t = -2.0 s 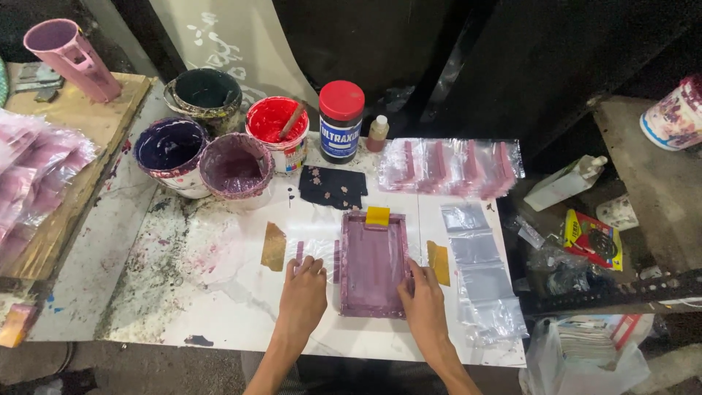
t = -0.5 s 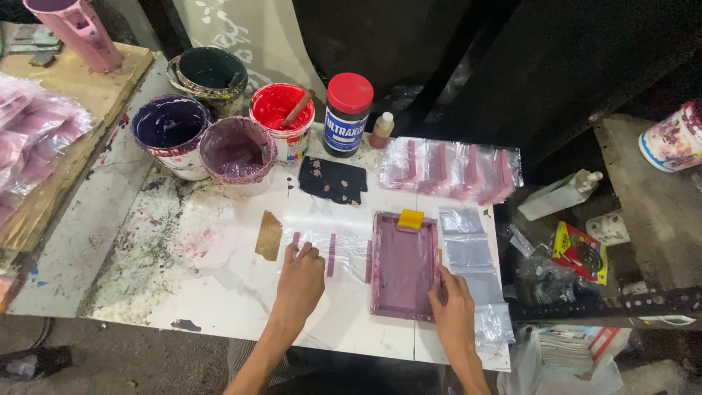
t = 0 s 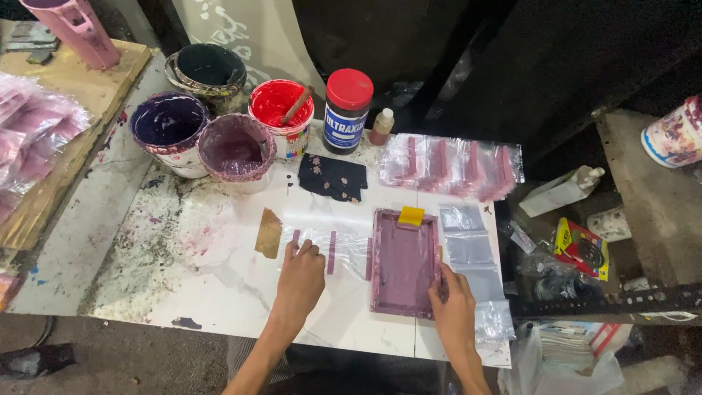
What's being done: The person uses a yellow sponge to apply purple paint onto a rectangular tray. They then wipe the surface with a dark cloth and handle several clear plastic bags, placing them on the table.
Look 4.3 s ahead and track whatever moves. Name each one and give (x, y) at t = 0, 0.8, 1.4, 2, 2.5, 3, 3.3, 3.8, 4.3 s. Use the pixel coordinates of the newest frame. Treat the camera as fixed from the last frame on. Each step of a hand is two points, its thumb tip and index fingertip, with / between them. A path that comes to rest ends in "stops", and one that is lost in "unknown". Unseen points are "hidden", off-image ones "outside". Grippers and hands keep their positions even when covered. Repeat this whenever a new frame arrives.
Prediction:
yellow sponge: (411, 216) (411, 216) (411, 216) (436, 225) (428, 275) (420, 260) (437, 228) (428, 252) (426, 240)
left hand: (309, 265)/(317, 272) (312, 258)/(323, 243) (390, 320)/(379, 271) (384, 315)/(373, 276) stops
right hand: (434, 287)/(440, 261) (434, 286)/(441, 261) (432, 242)/(436, 222) (420, 238)/(403, 229) (422, 286)/(406, 277) (410, 278)/(408, 274) (423, 238)/(410, 236) (427, 267)/(406, 255) (417, 248)/(402, 247)

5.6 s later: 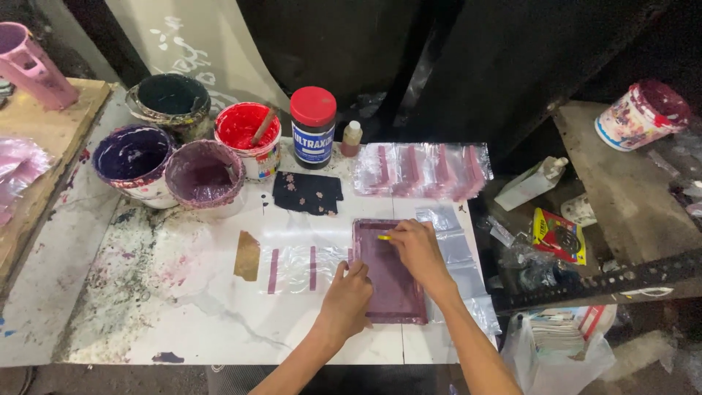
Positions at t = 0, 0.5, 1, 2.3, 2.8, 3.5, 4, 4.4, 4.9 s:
yellow sponge: (386, 237) (388, 283) (381, 233) (385, 281) (396, 284) (380, 290) (394, 252) (383, 248) (391, 307)
right hand: (393, 240)/(384, 239) (397, 288)/(386, 282) (385, 234)/(379, 233) (394, 289)/(384, 277) (405, 289)/(394, 291) (388, 291)/(377, 285) (400, 257)/(390, 255) (391, 251)/(382, 254) (403, 310)/(387, 306)

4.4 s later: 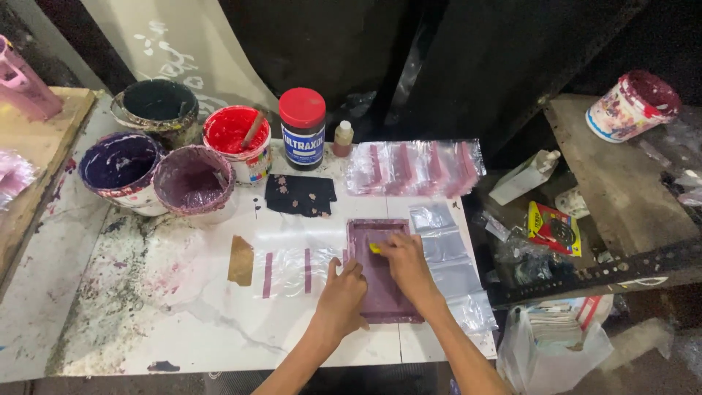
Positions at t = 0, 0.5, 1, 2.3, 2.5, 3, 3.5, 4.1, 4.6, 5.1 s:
yellow sponge: (377, 248) (387, 306) (371, 242) (380, 226) stops
left hand: (367, 329)/(356, 293) (368, 329)/(357, 292) (368, 329)/(357, 292) (370, 329)/(359, 293) (370, 330)/(358, 294) (370, 298)/(364, 288) (327, 292)/(332, 283) (327, 296)/(329, 302) stops
right hand: (385, 250)/(377, 253) (399, 309)/(383, 305) (380, 243)/(367, 238) (380, 232)/(377, 223) (381, 229)/(377, 217) (421, 245)/(412, 231) (413, 290)/(416, 266) stops

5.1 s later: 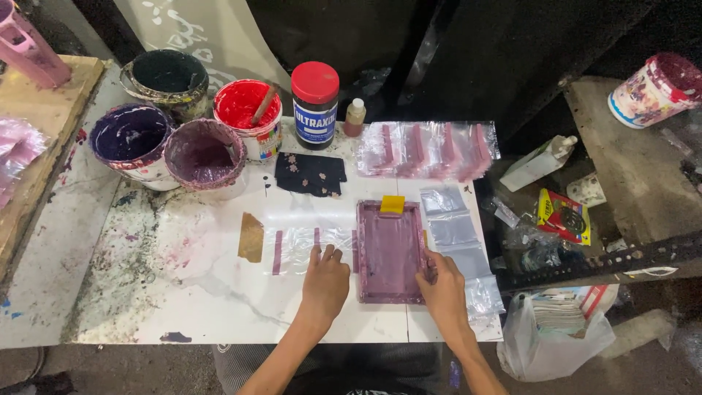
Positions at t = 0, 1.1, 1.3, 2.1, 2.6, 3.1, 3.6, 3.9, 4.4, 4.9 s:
purple rectangular tray: (391, 251) (391, 251) (392, 251) (394, 249) (336, 240) (238, 262) (220, 258) (218, 258) stops
left hand: (335, 275)/(338, 281) (334, 275)/(337, 282) (336, 273)/(337, 280) (372, 249)/(370, 232) (305, 231)/(305, 224) (202, 241)/(212, 266) (183, 233)/(195, 256) (187, 233)/(175, 237) (292, 233)/(288, 221) (353, 238)/(357, 224)
right hand: (420, 275)/(426, 248) (420, 273)/(425, 254) (421, 273)/(425, 254) (422, 269)/(426, 246) (363, 264)/(367, 241) (265, 285)/(269, 273) (243, 277)/(252, 276) (277, 256)/(268, 249) (407, 232)/(405, 224) (403, 238)/(403, 236)

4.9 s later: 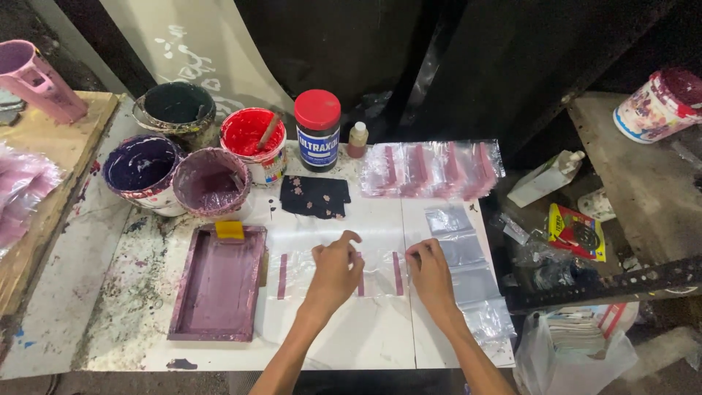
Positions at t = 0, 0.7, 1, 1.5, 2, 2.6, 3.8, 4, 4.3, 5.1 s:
clear plastic bag strip with purple stripes: (341, 274) (342, 273) (356, 267) (369, 266) (383, 246) (442, 166) (433, 166) stops
dark cloth: (315, 196) (315, 196) (315, 196) (315, 196) (315, 196) (315, 196) (327, 203) (369, 265) (388, 245) (390, 263)
left hand: (358, 261)/(361, 246) (350, 250)/(372, 230) (308, 253)/(330, 233) (314, 256)/(311, 238) (314, 241)/(316, 220) (376, 154)/(375, 145) (343, 208)/(329, 185) (389, 283)/(397, 260) (398, 232)/(397, 210) (403, 271)/(411, 251)
right hand: (408, 259)/(408, 257) (416, 259)/(416, 262) (433, 256)/(430, 259) (442, 261)/(444, 262) (460, 251)/(460, 251) (507, 159)/(510, 154) (444, 221)/(440, 208) (436, 235)/(433, 226) (437, 238)/(433, 229) (426, 242)/(422, 235)

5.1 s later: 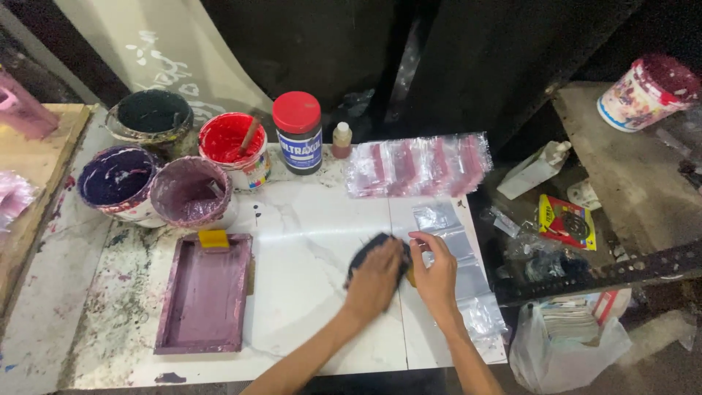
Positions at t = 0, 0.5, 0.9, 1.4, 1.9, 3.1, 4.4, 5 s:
dark cloth: (378, 263) (367, 301) (374, 292) (362, 271) (376, 320) (285, 268) (297, 322) (346, 270)
left hand: (393, 271)/(400, 250) (390, 309)/(395, 282) (387, 291)/(396, 274) (372, 276)/(377, 248) (394, 334)/(409, 309) (267, 226)/(259, 193) (278, 235)/(280, 208) (278, 250)/(277, 216)
right hand: (413, 242)/(409, 234) (405, 244)/(400, 237) (404, 250)/(399, 242) (403, 252)/(399, 244) (413, 248)/(409, 238) (294, 261)/(277, 250) (304, 326)/(272, 325) (351, 277)/(342, 260)

